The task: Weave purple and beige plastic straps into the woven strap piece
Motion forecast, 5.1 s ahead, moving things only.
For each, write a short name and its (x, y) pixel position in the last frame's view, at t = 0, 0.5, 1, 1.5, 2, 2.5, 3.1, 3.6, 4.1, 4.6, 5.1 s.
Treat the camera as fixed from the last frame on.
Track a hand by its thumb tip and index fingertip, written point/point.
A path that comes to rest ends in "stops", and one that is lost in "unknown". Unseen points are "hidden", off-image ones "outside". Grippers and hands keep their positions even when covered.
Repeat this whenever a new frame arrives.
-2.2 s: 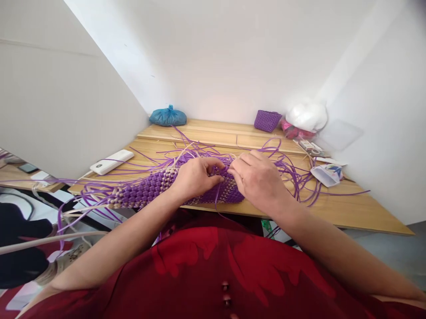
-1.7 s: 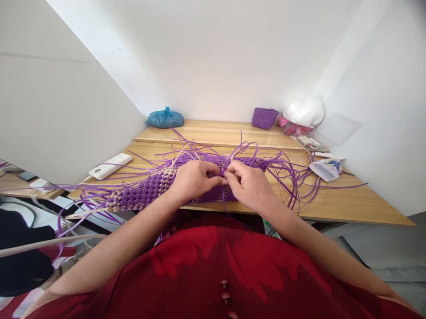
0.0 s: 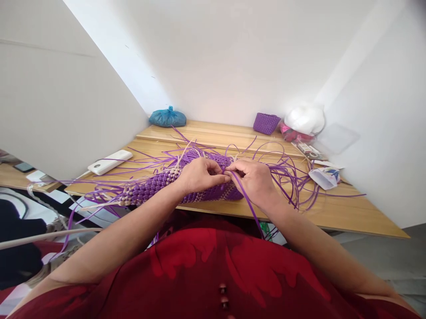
purple and beige woven strap piece: (194, 180) (193, 179) (194, 180) (193, 179) (194, 179) (196, 179) (204, 188) (209, 186) (211, 185) (212, 181) (212, 179)
left hand: (227, 177)/(219, 179) (226, 177)/(218, 179) (222, 176)/(219, 178) (224, 176)/(218, 178) (222, 175)/(215, 179) (226, 176)/(219, 178) (230, 182)/(230, 173) (238, 175)/(237, 175) (235, 174)/(233, 174) (235, 171)/(231, 173) (235, 168)/(230, 170)
right hand: (230, 173)/(226, 176) (233, 167)/(237, 170) (229, 183)/(227, 187) (227, 172)/(222, 168) (223, 168)/(220, 171) unknown

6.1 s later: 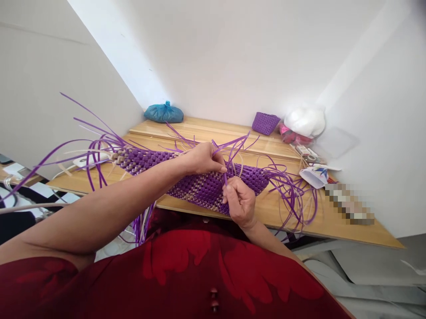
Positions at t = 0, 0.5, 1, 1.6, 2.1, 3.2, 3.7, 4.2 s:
purple and beige woven strap piece: (198, 182) (195, 181) (197, 182) (195, 183) (196, 184) (196, 180) (191, 181) (187, 183)
left hand: (224, 170)/(222, 171) (221, 172)/(221, 174) (224, 173)/(220, 175) (223, 183)/(225, 157) (216, 174)/(220, 177) (216, 194)/(225, 146) (190, 165)/(194, 166) (178, 146)/(187, 142)
right hand: (227, 188)/(226, 199) (232, 165)/(222, 163) (266, 132)/(260, 133) (220, 162)/(221, 166) (234, 157)/(227, 156) (210, 170)/(214, 169) (210, 174)/(206, 172) (214, 176)/(216, 179)

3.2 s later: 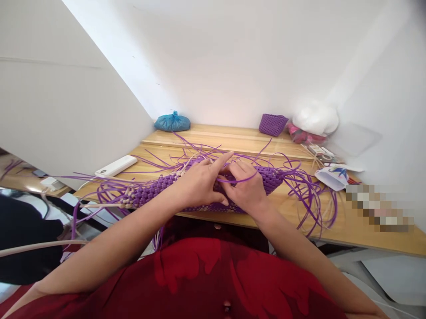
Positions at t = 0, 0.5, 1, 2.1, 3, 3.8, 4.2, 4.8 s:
purple and beige woven strap piece: (205, 186) (201, 188) (197, 190) (202, 187) (212, 180) stops
left hand: (226, 200)/(232, 151) (199, 172)/(203, 172) (187, 155)/(195, 150) (205, 197)/(211, 181) (216, 185)/(214, 184) (224, 178)/(219, 176) (223, 176)/(222, 175) (228, 181)/(222, 180)
right hand: (219, 176)/(222, 174) (219, 180)/(215, 178) (223, 182)/(225, 185) (224, 180)/(227, 186) (253, 136)/(252, 143) (225, 167)/(214, 158) (222, 168)/(222, 160) (233, 162)/(228, 154)

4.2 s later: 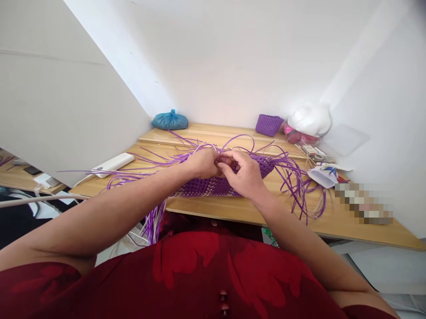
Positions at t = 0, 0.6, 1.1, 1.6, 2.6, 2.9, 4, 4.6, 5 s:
left hand: (221, 174)/(220, 173) (226, 178)/(221, 177) (229, 173)/(217, 177) (225, 172)/(217, 177) (223, 178)/(221, 178) (224, 178)/(219, 178) (219, 174)/(214, 176) (220, 176)/(213, 176) (220, 176)/(211, 176)
right hand: (221, 166)/(220, 158) (231, 160)/(226, 152) (233, 160)/(227, 155) (231, 161)/(217, 159) (285, 139)/(271, 128) (254, 172)/(252, 153) (226, 165)/(224, 166) (222, 166)/(218, 170) (226, 164)/(216, 167)

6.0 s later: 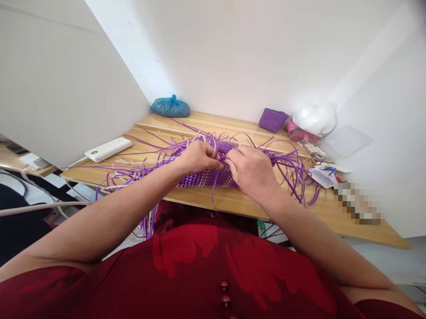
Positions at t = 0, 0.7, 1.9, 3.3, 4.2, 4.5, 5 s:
purple and beige woven strap piece: (209, 167) (213, 165) (217, 165) (221, 164) (218, 163) stops
left hand: (223, 167)/(217, 166) (227, 167)/(217, 168) (235, 169)/(227, 168) (233, 170)/(223, 170) (230, 169)/(221, 169) stops
right hand: (230, 159)/(230, 162) (232, 158)/(229, 159) (240, 172)/(239, 176) (256, 101)/(251, 116) (236, 159)/(232, 163) (241, 179)/(241, 186) (240, 157)/(237, 160)

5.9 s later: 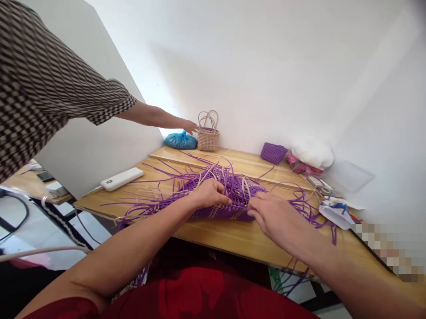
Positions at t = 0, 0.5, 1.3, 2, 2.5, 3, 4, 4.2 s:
left hand: (234, 203)/(223, 202) (231, 203)/(221, 203) (230, 204)/(221, 202) (225, 202)/(218, 200) unknown
right hand: (252, 208)/(251, 216) (237, 200)/(230, 198) (236, 196)/(226, 195) (231, 195)/(229, 200) (215, 201)/(222, 210) (227, 155)/(230, 170) (184, 133)/(135, 109) (195, 185)/(178, 181)

